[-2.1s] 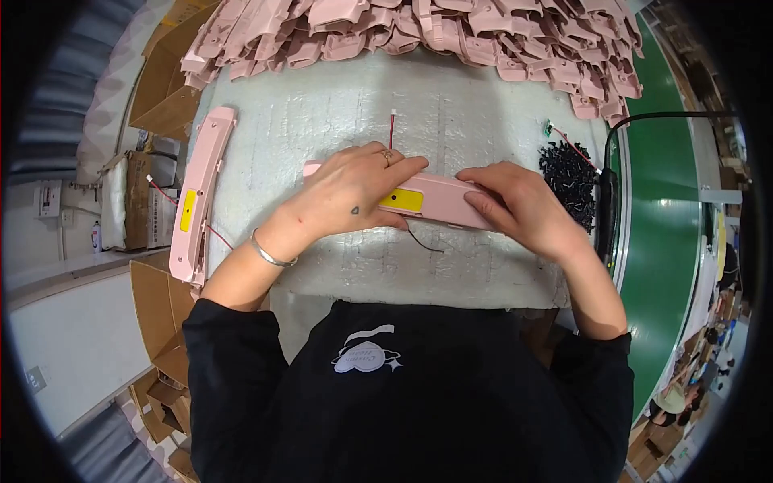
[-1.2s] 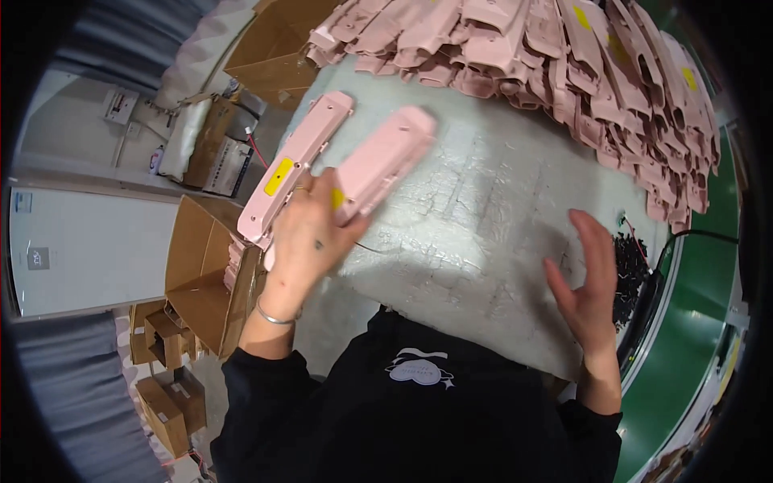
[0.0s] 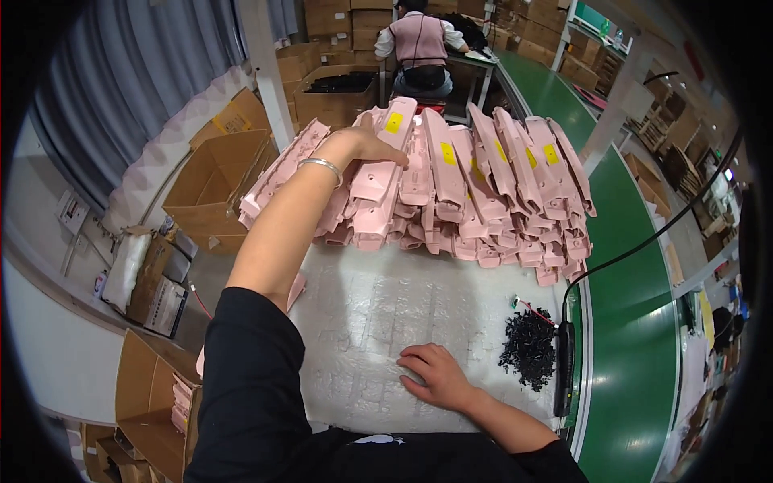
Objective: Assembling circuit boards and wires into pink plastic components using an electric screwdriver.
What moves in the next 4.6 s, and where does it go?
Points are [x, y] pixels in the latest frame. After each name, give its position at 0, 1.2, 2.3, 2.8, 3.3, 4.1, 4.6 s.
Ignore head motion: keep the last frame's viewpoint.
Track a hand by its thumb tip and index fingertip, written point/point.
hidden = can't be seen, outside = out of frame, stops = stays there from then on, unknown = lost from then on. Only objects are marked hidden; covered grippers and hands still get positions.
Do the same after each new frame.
pink plastic shell: [384, 151] [392, 276] [375, 372] [400, 411] stops
pink plastic shell: hidden [421, 311] [406, 316] [406, 340] [407, 388] stops
pink plastic shell: hidden [359, 184] [359, 184] [359, 184] [366, 171] [322, 259] [394, 325]
left hand: [407, 165]/[364, 117] [405, 335]/[391, 257] [386, 392]/[394, 367] [392, 291]/[380, 272] [380, 172]/[363, 161] [329, 317]/[303, 247] [345, 351]/[370, 308]
right hand: [406, 378]/[404, 362] [402, 378]/[410, 299] [446, 328]/[441, 315] [420, 369]/[420, 328] [422, 269]/[419, 247] [410, 214]/[402, 193] [393, 182]/[380, 168]

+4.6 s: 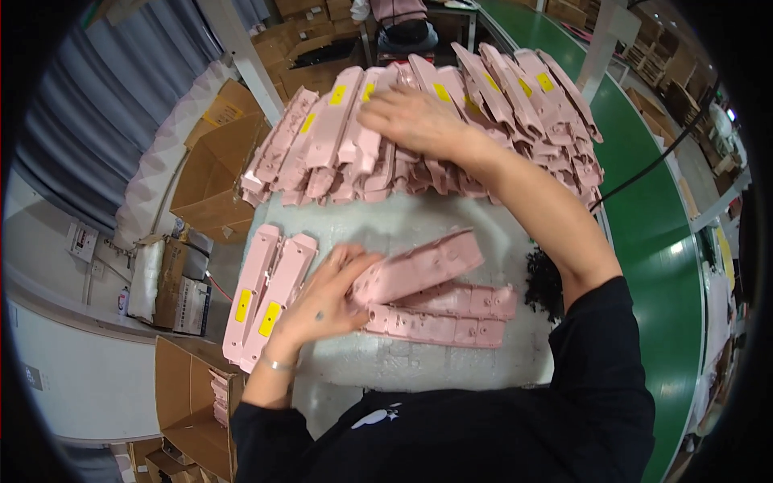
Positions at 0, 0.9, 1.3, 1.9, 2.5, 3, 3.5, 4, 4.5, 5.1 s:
pink plastic shell: [408, 273] [430, 276] [433, 282] [430, 299] [459, 293] stops
pink plastic shell: [372, 115] [423, 234] [432, 250] [426, 267] [458, 263] stops
left hand: [361, 307]/[378, 257] [419, 311]/[428, 279] [372, 278]/[366, 250] [350, 322]/[351, 289] [427, 293]/[435, 277] [516, 277]/[526, 270] [401, 272]/[408, 259] [417, 266]/[423, 256] [520, 308]/[527, 302] [412, 293]/[415, 283]
right hand: [380, 127]/[364, 116] [422, 226]/[397, 214] [461, 221]/[450, 205] [488, 252]/[479, 241] [605, 249]/[604, 235] [617, 284]/[619, 274] [607, 282]/[608, 270] stops

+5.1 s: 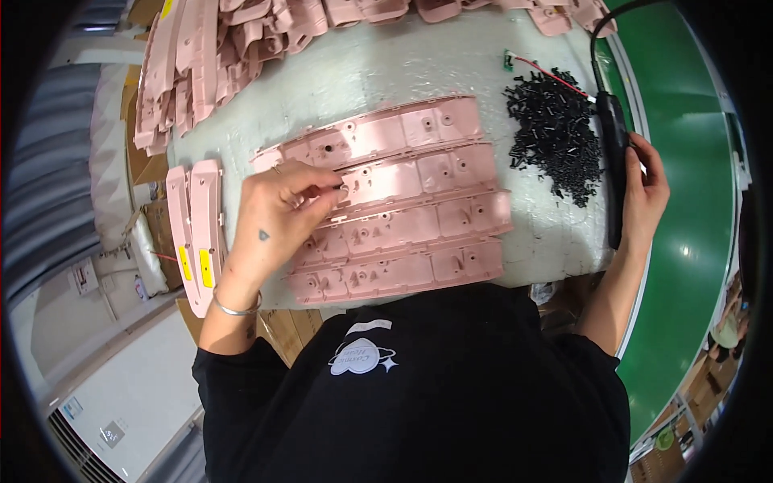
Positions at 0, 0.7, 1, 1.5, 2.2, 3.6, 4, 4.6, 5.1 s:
small black plastic button: hidden hidden hidden hidden hidden [495, 154] [436, 209] [361, 277] hidden
left hand: [334, 188]/[334, 172] [345, 195]/[345, 184] [491, 161]/[500, 154] [472, 157]/[488, 148] [359, 240]/[361, 220] [487, 158]/[494, 146] [354, 227]/[356, 215] [359, 280]/[357, 275] [363, 285]/[356, 277]
right hand: [631, 147]/[632, 131] [631, 149]/[632, 133] [624, 149]/[626, 134] [624, 147]/[626, 130] [630, 145]/[632, 130] [620, 147]/[623, 132] [632, 143]/[634, 128] [633, 137]/[633, 122] [610, 153]/[631, 135]

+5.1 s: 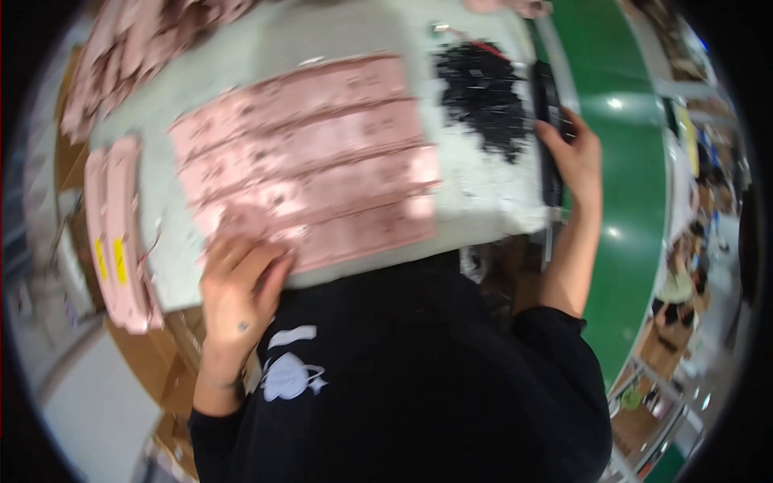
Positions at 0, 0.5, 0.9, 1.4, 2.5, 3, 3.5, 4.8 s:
black electric screwdriver: [550, 135] [671, 177] [639, 137] [699, 232] [682, 253] [677, 259] [712, 229] [248, 398]
small green circuit board with red wire: [438, 30] [438, 30] [438, 30] [438, 30] [438, 30] [438, 30] [433, 29] [289, 260]
left hand: [285, 263]/[276, 253] [311, 281]/[300, 203] [335, 263]/[326, 185] [493, 192]/[489, 165] [497, 191]/[486, 166] [500, 194]/[487, 166] [428, 39]/[443, 31] [286, 269]/[282, 258]
right hand: [540, 123]/[561, 109] [637, 224]/[637, 106] [584, 121]/[605, 92] [696, 257]/[733, 211] [673, 320]/[729, 287] [677, 333]/[730, 298] [687, 263]/[725, 223] [388, 416]/[422, 442]

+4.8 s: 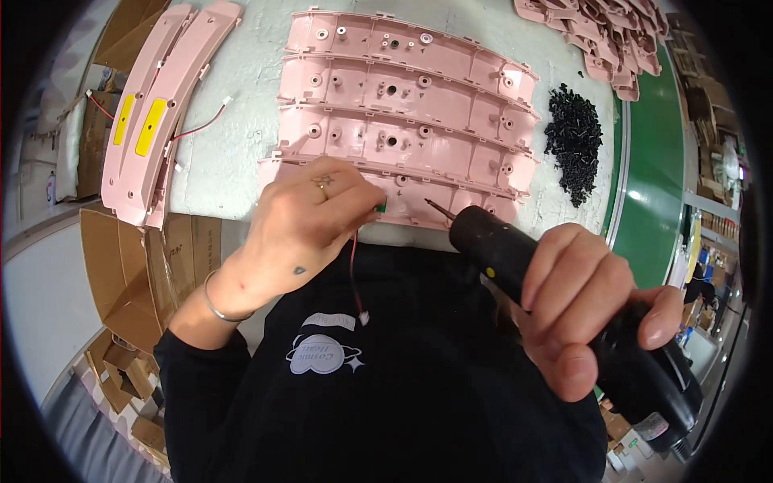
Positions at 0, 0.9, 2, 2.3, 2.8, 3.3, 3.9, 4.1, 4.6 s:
black electric screwdriver: [574, 308] [469, 337] [665, 215] [662, 211] [681, 287] [681, 302] [634, 301] [547, 312] [446, 298]
left hand: [364, 214]/[372, 200] [372, 213]/[379, 198] [362, 207]/[369, 197] [367, 195]/[373, 182] [549, 190]/[557, 162] [558, 198]/[565, 186] [408, 166]/[412, 149] [344, 190]/[337, 171] [365, 210]/[362, 194]
right hand: [557, 370]/[665, 338] [421, 357]/[530, 341] [660, 185]/[680, 180] [653, 180]/[672, 171] [693, 301]/[727, 279] [689, 348]/[725, 327] [647, 388]/[707, 355] [516, 394]/[643, 363] [397, 342]/[485, 309]

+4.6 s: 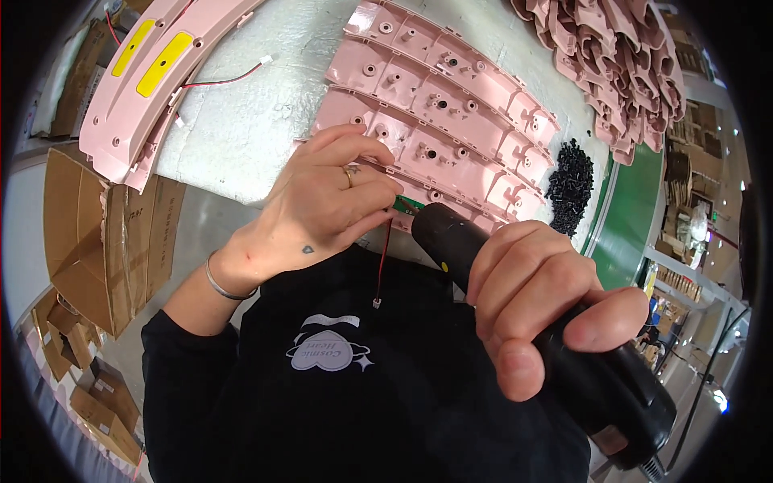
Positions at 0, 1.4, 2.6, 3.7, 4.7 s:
black electric screwdriver: [543, 326] [572, 348] [520, 321] [585, 215] [587, 266]
clear plastic bag: [452, 304] [452, 304] [452, 304] [452, 304] [425, 279]
left hand: [381, 215]/[386, 200] [402, 227]/[406, 208] [385, 216]/[403, 197] [367, 239]/[386, 210] [496, 332]/[507, 315]
right hand: [480, 362]/[583, 335] [575, 451]/[656, 410] [451, 346]/[554, 321] [585, 203]/[590, 207] [428, 294]/[431, 293]

